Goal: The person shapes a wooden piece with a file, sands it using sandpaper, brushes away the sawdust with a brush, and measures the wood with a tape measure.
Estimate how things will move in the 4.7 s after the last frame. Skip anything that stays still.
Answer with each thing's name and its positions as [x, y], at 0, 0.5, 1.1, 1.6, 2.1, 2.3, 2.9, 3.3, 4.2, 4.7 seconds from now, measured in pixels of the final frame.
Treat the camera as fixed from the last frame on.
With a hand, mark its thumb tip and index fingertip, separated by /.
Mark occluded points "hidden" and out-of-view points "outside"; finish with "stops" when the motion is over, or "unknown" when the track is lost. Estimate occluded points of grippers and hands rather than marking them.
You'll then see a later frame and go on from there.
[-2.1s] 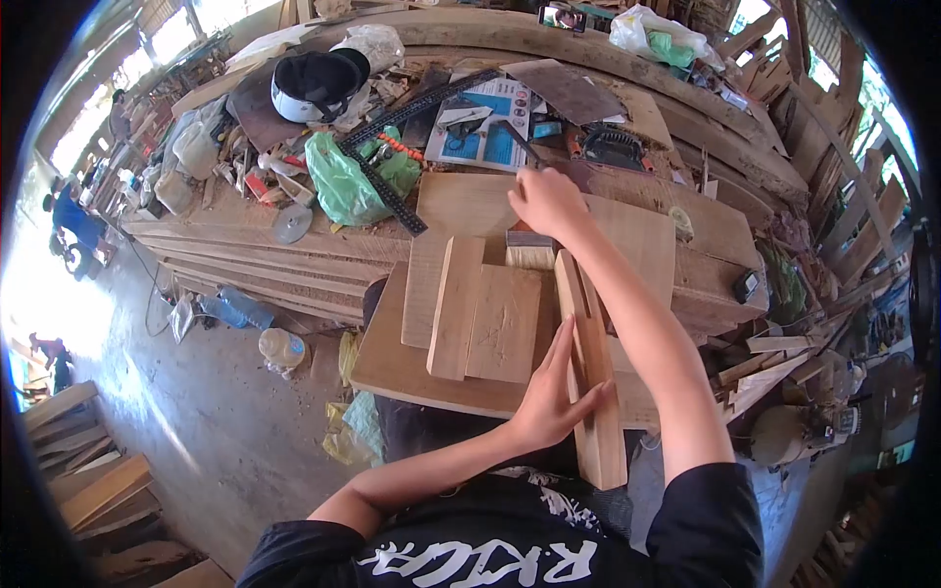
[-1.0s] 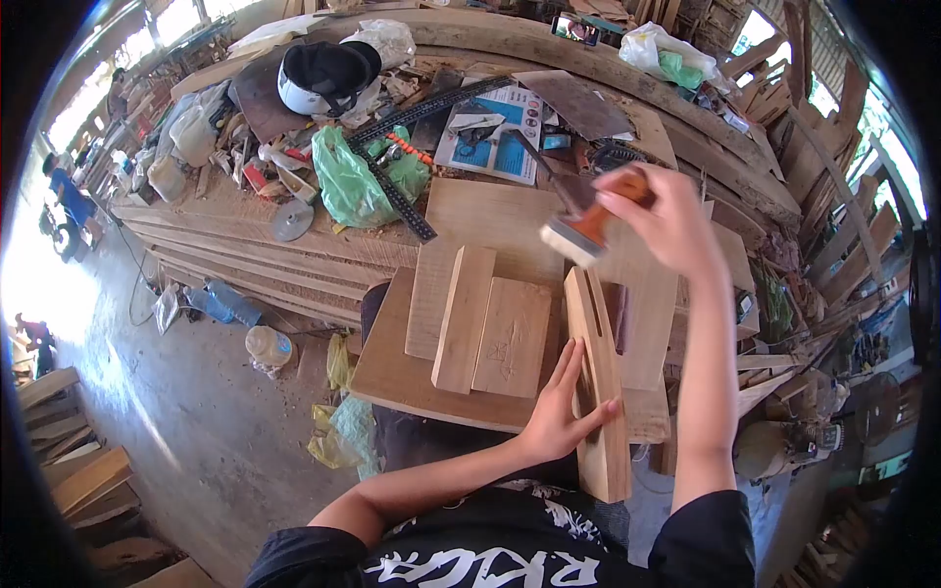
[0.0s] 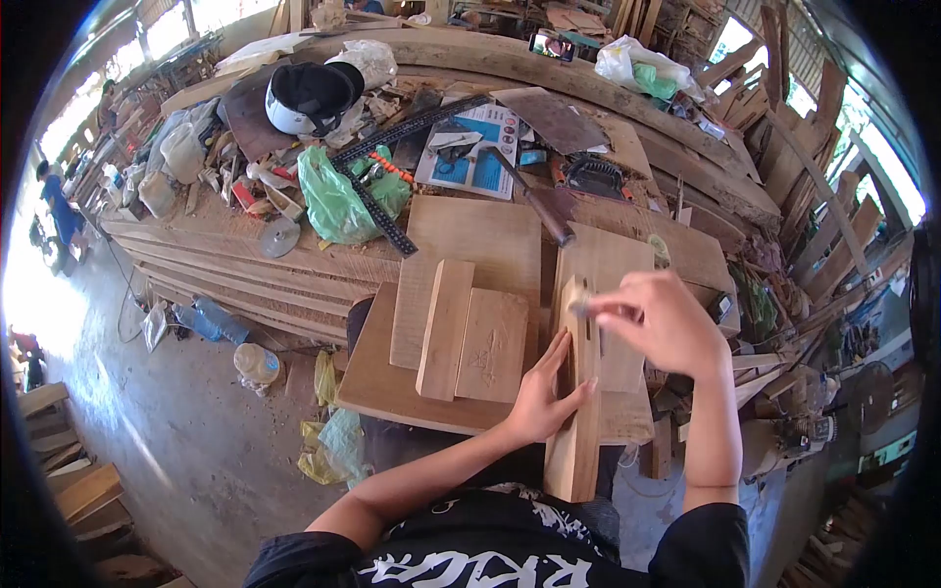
orange-handled paintbrush: [595, 309] [590, 316] [603, 283] [628, 334] [612, 272] [609, 255] [608, 254] [607, 262] [613, 304] [618, 334]
right hand: [607, 321]/[599, 308] [597, 330]/[590, 313] [615, 278]/[609, 263] [652, 286]/[656, 294] [628, 223]/[640, 233] [621, 218]/[634, 233] [623, 241]/[630, 246] [622, 264]/[629, 264] [630, 286]/[637, 290] [636, 293]/[641, 302]

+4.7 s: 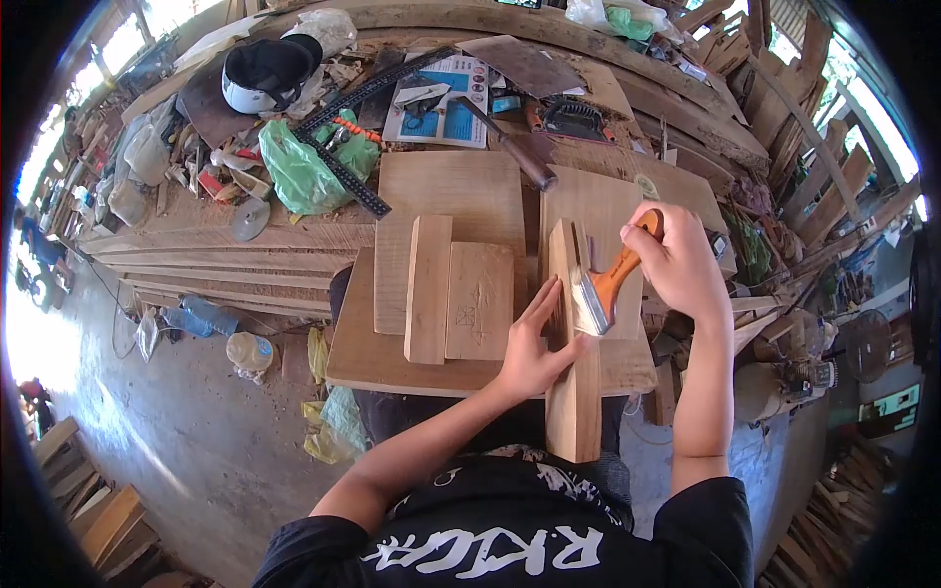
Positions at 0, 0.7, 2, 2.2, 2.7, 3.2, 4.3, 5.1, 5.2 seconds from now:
orange-handled paintbrush: [612, 278] [588, 199] [552, 315] [577, 358] [595, 273] [608, 396] [599, 337] [596, 407] [591, 413]
tapered wooden piece with slot: [572, 341] [572, 340] [579, 342] [587, 334] [583, 361] [579, 328] [578, 346] [579, 333] [579, 333]
left hand: [585, 337]/[553, 281] [588, 339]/[552, 281] [544, 344]/[555, 312] [571, 361]/[572, 349] [567, 307]/[606, 280] [616, 392]/[615, 390] [599, 363]/[618, 340] [599, 407]/[593, 393] [601, 411]/[586, 401]
right hand: [628, 232]/[634, 242] [593, 136]/[605, 156] [567, 377]/[599, 308] [586, 376]/[597, 319] [608, 373]/[597, 322] [629, 331]/[590, 323] [613, 328]/[583, 325] [615, 329]/[586, 331] [613, 330]/[585, 333]

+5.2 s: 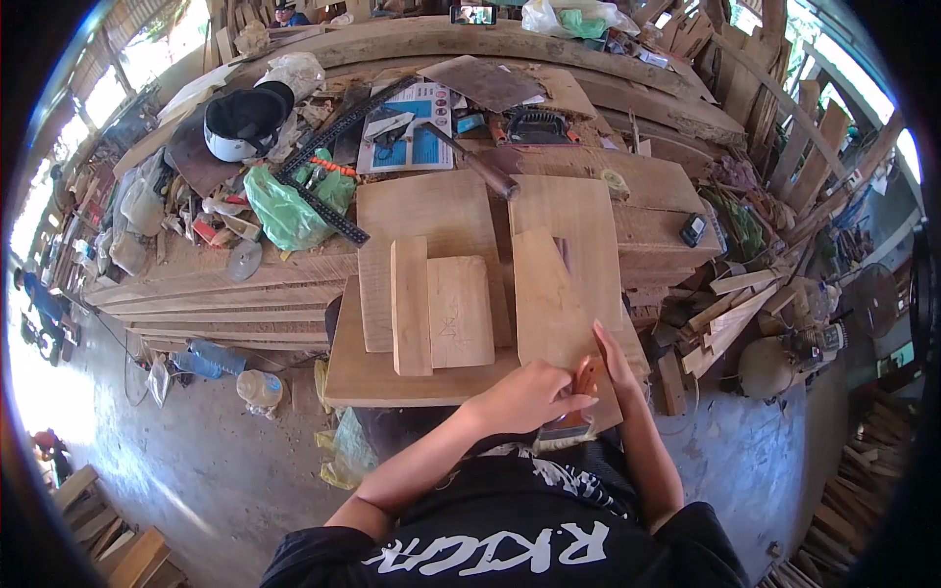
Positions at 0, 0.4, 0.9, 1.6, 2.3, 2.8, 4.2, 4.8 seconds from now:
orange-handled paintbrush: [575, 404] [555, 273] [562, 300] [557, 245] [553, 357] [552, 378] [524, 401] [571, 342]
tapered wooden piece with slot: [560, 331] [565, 346] [567, 353] [563, 342] [566, 331] [560, 325] [546, 319] [560, 317]
left hand: [583, 400]/[569, 393] [544, 296]/[567, 272] [565, 343]/[588, 317] [558, 272]/[581, 243] [563, 343]/[554, 333] [539, 418]/[567, 394] [533, 401]/[538, 387] [585, 337]/[586, 319]
right hand: [593, 323]/[567, 330] [592, 321]/[565, 325] [590, 325]/[560, 329] [590, 324]/[564, 329] [592, 322]/[564, 328] [591, 326]/[566, 333] [544, 422]/[562, 346] [574, 396]/[582, 335]

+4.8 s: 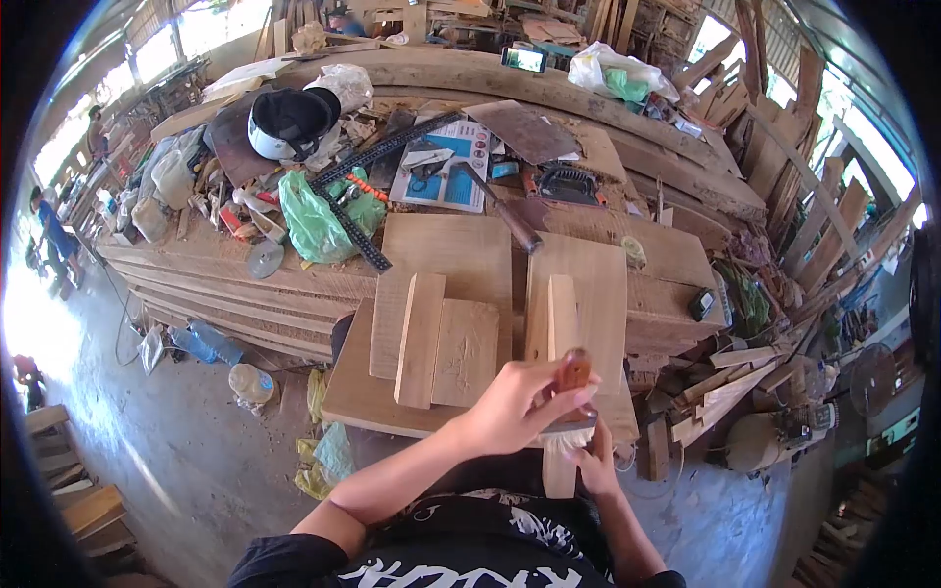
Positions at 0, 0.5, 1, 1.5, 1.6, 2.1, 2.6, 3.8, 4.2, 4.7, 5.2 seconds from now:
orange-handled paintbrush: [570, 401] [578, 270] [600, 462] [602, 287] [602, 294] [602, 412] [563, 297] [573, 395] [584, 400] [587, 416] [576, 311]
tapered wooden piece with slot: [562, 375] [569, 397] [572, 379] [571, 391] [572, 390] [569, 365] [570, 391] [577, 360] [570, 366] [556, 380] [551, 383]
left hand: [584, 399]/[588, 382] [597, 248]/[590, 242] [596, 474]/[622, 447] [606, 296]/[610, 281] [607, 304]/[619, 285] [601, 425]/[616, 404] [581, 309]/[588, 290] [580, 408]/[579, 382] [581, 421]/[574, 393] [577, 444]/[562, 422] [559, 463]/[552, 381]
right hand: [563, 451]/[579, 394] [579, 450]/[581, 398] [582, 447]/[577, 409] [583, 448]/[583, 396] [583, 448]/[583, 397] [579, 448]/[572, 408] [586, 448]/[583, 391] [622, 389]/[605, 388] [605, 394]/[604, 387] [579, 420]/[571, 403] [574, 320]/[575, 302]

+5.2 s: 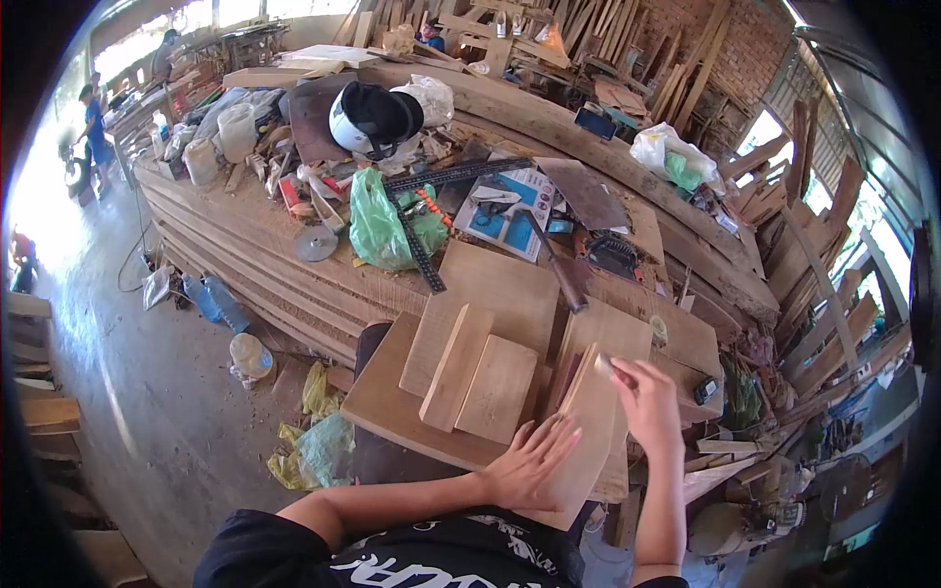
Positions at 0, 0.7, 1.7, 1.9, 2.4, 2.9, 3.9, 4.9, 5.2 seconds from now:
orange-handled paintbrush: [616, 373] [593, 434] [565, 505] [578, 481] [583, 459] [609, 436] [603, 449] [604, 478] [599, 490]
left hand: [562, 505]/[575, 431] [556, 496]/[557, 421] [537, 524]/[560, 438] [530, 523]/[559, 443] [534, 522]/[546, 440] [535, 522]/[548, 439] unknown
right hand: [613, 381]/[616, 366] [603, 414]/[592, 411] [570, 502]/[559, 492] [590, 463]/[580, 457] [590, 477]/[588, 464] [626, 426]/[623, 426] [614, 449]/[617, 441] [607, 488]/[608, 474] [615, 480]/[612, 474]

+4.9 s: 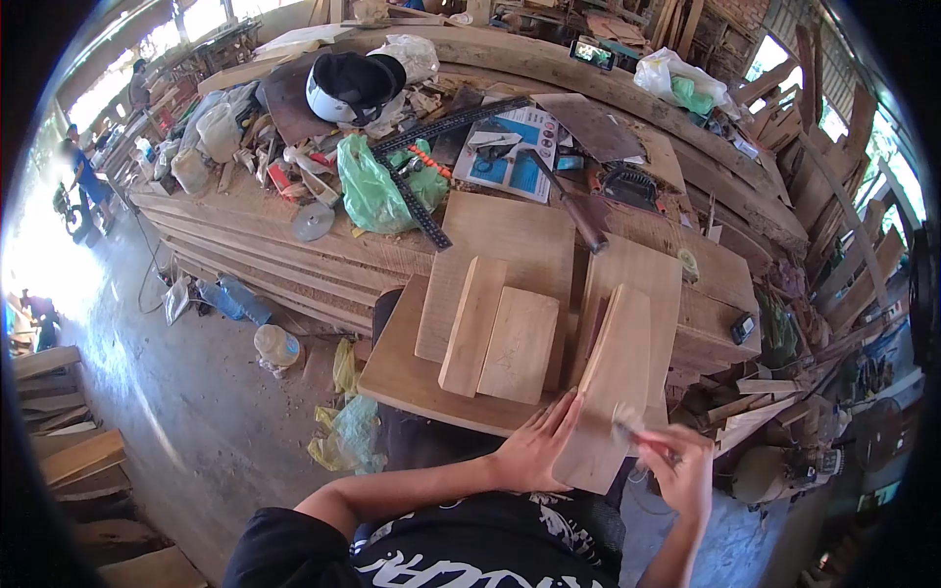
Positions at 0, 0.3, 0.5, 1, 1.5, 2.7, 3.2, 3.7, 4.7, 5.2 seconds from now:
orange-handled paintbrush: [640, 438] [635, 452] [651, 408] [642, 445] [665, 343] [645, 350] [682, 257] [658, 245] [615, 226] [615, 226]
yellow-green tape measure: [688, 265] [688, 265] [688, 265] [688, 265] [688, 265] [688, 265] [688, 265] [688, 265] [735, 302] [639, 413]
left hand: [573, 486]/[579, 395] [572, 487]/[578, 396] [570, 487]/[578, 396] [569, 487]/[577, 396] [573, 487]/[588, 395] [572, 486]/[591, 396] [574, 488]/[594, 401] [574, 486]/[598, 407] [589, 487]/[608, 408] [589, 403]/[599, 429]
right hand: [643, 450]/[643, 434] [651, 440]/[648, 433] [664, 403]/[667, 394] [659, 428]/[655, 424] [669, 372]/[674, 353] [638, 385]/[636, 359] [680, 266]/[675, 250] [619, 212]/[625, 199] [757, 294]/[743, 285] [624, 424]/[642, 374]

